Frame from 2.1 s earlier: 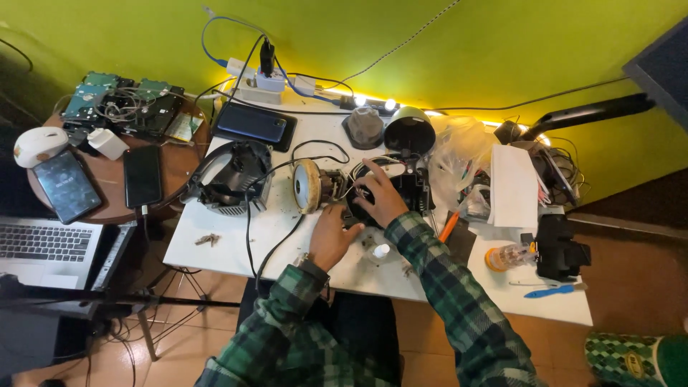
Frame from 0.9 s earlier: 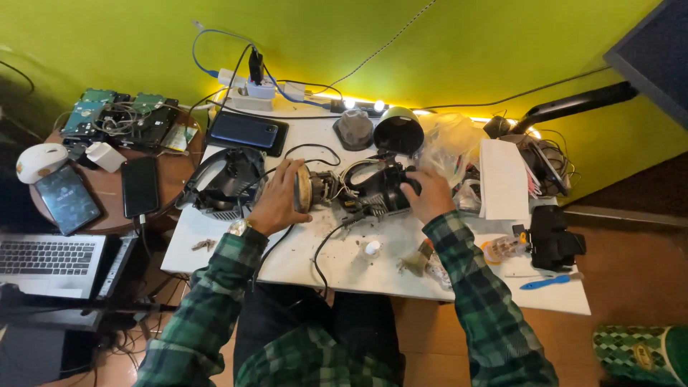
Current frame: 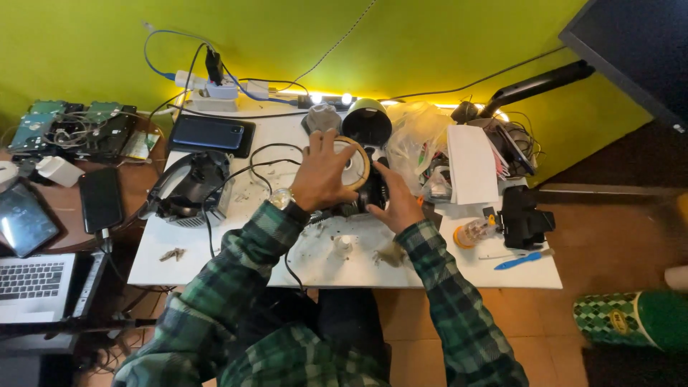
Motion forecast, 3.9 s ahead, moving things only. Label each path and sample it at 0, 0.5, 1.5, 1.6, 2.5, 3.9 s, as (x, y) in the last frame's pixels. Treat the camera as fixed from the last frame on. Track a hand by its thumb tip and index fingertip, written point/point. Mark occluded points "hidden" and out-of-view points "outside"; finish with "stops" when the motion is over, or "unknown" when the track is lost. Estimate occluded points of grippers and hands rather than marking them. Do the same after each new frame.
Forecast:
vacuum motor with round beige fan cover: (346, 167) (358, 174) (355, 179) (346, 165) (359, 174) (365, 176)
left hand: (355, 195)/(355, 148) (358, 203)/(376, 148) (366, 212)/(348, 148) (361, 194)/(333, 133) (373, 202)/(368, 143) (385, 197)/(372, 148)
right hand: (369, 207)/(376, 161) (360, 211)/(370, 158) (365, 214)/(380, 168) (365, 216)/(383, 170) (366, 221)/(400, 179) (368, 225)/(397, 183)

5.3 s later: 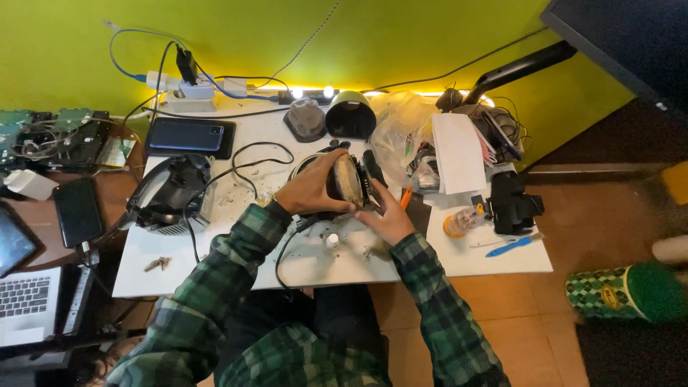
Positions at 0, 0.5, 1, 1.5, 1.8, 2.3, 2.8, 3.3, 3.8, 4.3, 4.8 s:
vacuum motor with round beige fan cover: (343, 182) (341, 180) (335, 183) (340, 184) (336, 182) (338, 181) (342, 186) (343, 184) (354, 186) (343, 185) (354, 191)
black vacuum housing half with power cord: (333, 193) (331, 193) (325, 194) (328, 182) (328, 183) (329, 183) (328, 185) (328, 183) (329, 178) (330, 190) (330, 184)
left hand: (360, 210)/(352, 147) (359, 207)/(348, 151) (348, 214)/(349, 154) (349, 219)/(361, 153) (342, 215)/(355, 150) (344, 216)/(357, 151) (348, 220)/(359, 155) (362, 224)/(361, 152) (385, 147)/(381, 142) (339, 114)/(354, 113) (325, 177)/(308, 171)
right hand: (355, 217)/(375, 179) (382, 173)/(367, 184) (372, 179)/(370, 187) (363, 171)/(358, 172) (363, 180)/(360, 181) (360, 180)/(359, 184) (367, 183)/(362, 181) (368, 183)/(364, 178) (369, 182)/(366, 179) (373, 180)/(371, 181) (379, 181)/(354, 174)

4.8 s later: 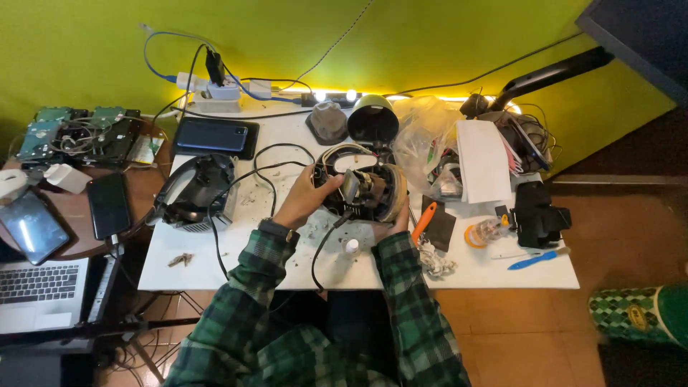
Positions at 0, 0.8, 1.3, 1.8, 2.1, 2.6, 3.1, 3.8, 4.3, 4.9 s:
vacuum motor with round beige fan cover: (376, 191) (363, 187) (362, 184) (366, 182) (362, 181) (352, 183) (349, 181) (347, 186) stops
left hand: (350, 176)/(332, 168) (331, 157)/(329, 155) (334, 170)/(340, 151) (338, 179)/(345, 169) (339, 175)/(341, 170) (328, 183)/(331, 181) (329, 193)/(329, 187) (324, 198)/(324, 193) (321, 196)/(318, 193) (326, 201)/(320, 194)
right hand: (403, 183)/(377, 174) (360, 211)/(367, 170) (353, 208)/(354, 161) (356, 208)/(362, 159) (350, 205)/(360, 154) (343, 204)/(340, 161) (334, 195)/(336, 159) (342, 209)/(346, 165) stops

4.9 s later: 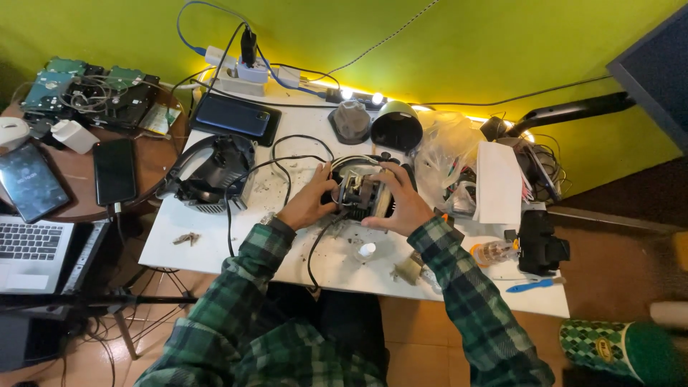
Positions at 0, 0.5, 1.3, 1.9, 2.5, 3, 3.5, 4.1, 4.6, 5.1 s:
vacuum motor with round beige fan cover: (365, 197) (367, 192) (364, 192) (369, 195) (373, 196) (379, 196) (375, 190) (374, 190) (372, 190) (379, 187)
left hand: (340, 205)/(335, 197) (343, 208)/(339, 197) (340, 207)/(337, 179) (334, 199)/(335, 187) (340, 195)/(343, 184) (349, 200)/(352, 182) (349, 204)/(345, 181) (351, 202)/(344, 183) (341, 192)/(349, 173) (348, 191)/(356, 174)
right hand: (360, 221)/(371, 176) (362, 216)/(375, 168) (363, 218)/(376, 171) (372, 224)/(388, 183) (381, 221)/(401, 185) (389, 214)/(404, 169) (382, 208)/(393, 167) (380, 207)/(392, 166) (380, 206)/(391, 166) (390, 200)/(404, 164)

